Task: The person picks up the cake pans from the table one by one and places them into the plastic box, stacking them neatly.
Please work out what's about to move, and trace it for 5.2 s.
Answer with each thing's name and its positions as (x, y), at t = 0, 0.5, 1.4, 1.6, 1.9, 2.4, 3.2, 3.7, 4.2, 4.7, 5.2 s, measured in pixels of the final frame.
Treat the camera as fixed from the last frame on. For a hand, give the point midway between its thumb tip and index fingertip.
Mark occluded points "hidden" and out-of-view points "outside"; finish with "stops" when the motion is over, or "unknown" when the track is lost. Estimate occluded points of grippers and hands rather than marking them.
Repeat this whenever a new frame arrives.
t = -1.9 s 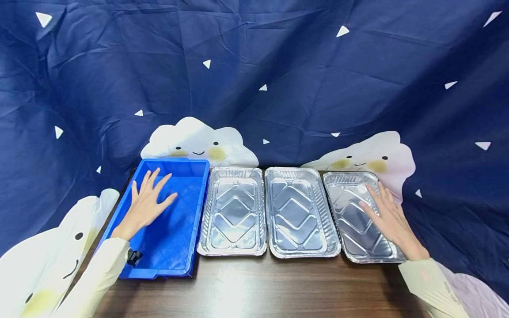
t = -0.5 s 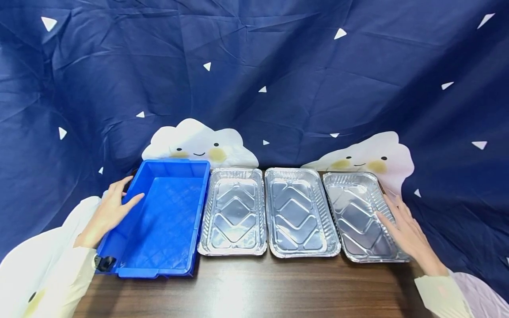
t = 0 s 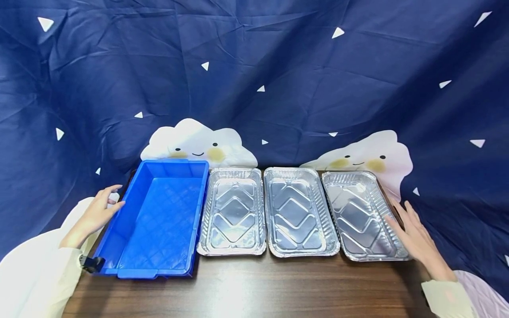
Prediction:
aluminum foil cake pan: (362, 216) (362, 216) (362, 216) (362, 216) (362, 217) (362, 217) hidden hidden (286, 201) (239, 195) (198, 201)
left hand: (129, 194) (131, 199) (145, 208) (146, 207) (147, 208) (147, 209) (149, 209) (145, 207) (144, 206) (144, 206) (141, 203)
right hand: (396, 208) (401, 210) (410, 220) (407, 223) (402, 225) (399, 226) unknown

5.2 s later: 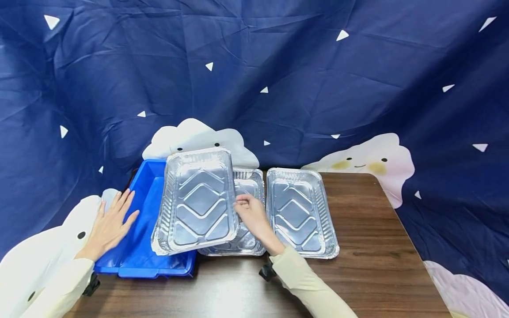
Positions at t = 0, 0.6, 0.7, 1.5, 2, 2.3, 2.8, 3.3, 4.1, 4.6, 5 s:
aluminum foil cake pan: (200, 201) (180, 206) (176, 209) (163, 217) stops
right hand: (240, 202) (216, 205) (212, 206) (188, 219) (183, 232) (181, 239) (193, 216) (236, 197) (305, 192) (328, 198) (334, 201)

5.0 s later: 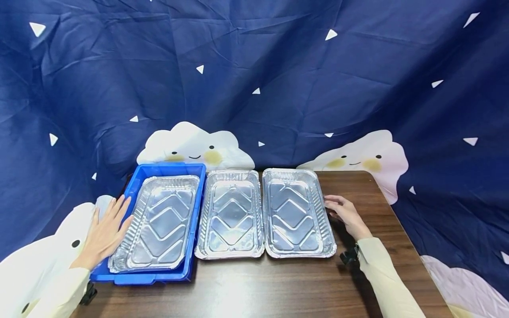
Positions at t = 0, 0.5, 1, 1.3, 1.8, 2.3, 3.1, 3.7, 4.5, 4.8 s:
aluminum foil cake pan: (296, 214) (296, 213) (296, 214) (298, 215) (299, 209) (280, 202) (240, 197) (214, 198) (176, 211) (166, 213)
right hand: (330, 200) (328, 204) (327, 204) (330, 204) (334, 198) (319, 190) (280, 180) (253, 179) (213, 190) (205, 192)

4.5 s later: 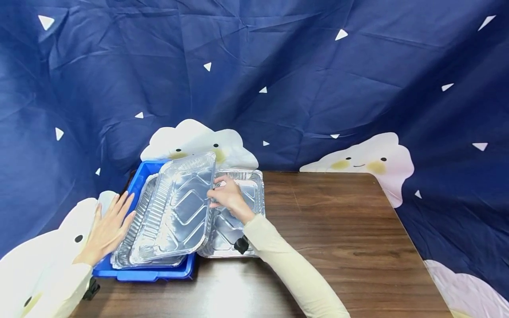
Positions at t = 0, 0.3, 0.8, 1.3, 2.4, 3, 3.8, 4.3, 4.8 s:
aluminum foil cake pan: (180, 209) (170, 211) (164, 215) (163, 217) stops
right hand: (217, 189) (209, 190) (198, 197) (196, 200) (194, 204) (200, 197) (230, 198) (248, 197) (267, 196)

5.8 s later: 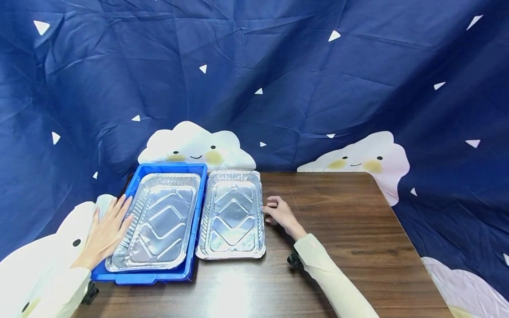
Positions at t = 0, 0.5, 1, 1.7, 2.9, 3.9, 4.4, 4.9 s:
aluminum foil cake pan: (233, 216) (233, 215) (233, 215) (235, 213) (227, 201) (182, 208) (167, 213) (159, 216)
right hand: (270, 204) (266, 206) (266, 205) (269, 203) (262, 186) (221, 185) (201, 191) (194, 196)

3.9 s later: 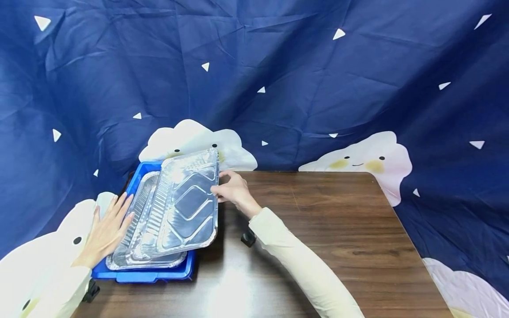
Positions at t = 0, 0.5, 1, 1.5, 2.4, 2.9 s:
aluminum foil cake pan: (184, 208) (168, 212) (160, 215) (158, 215) (159, 217) (160, 221)
right hand: (222, 184) (203, 190) (196, 195) (193, 197) (192, 202) (205, 191)

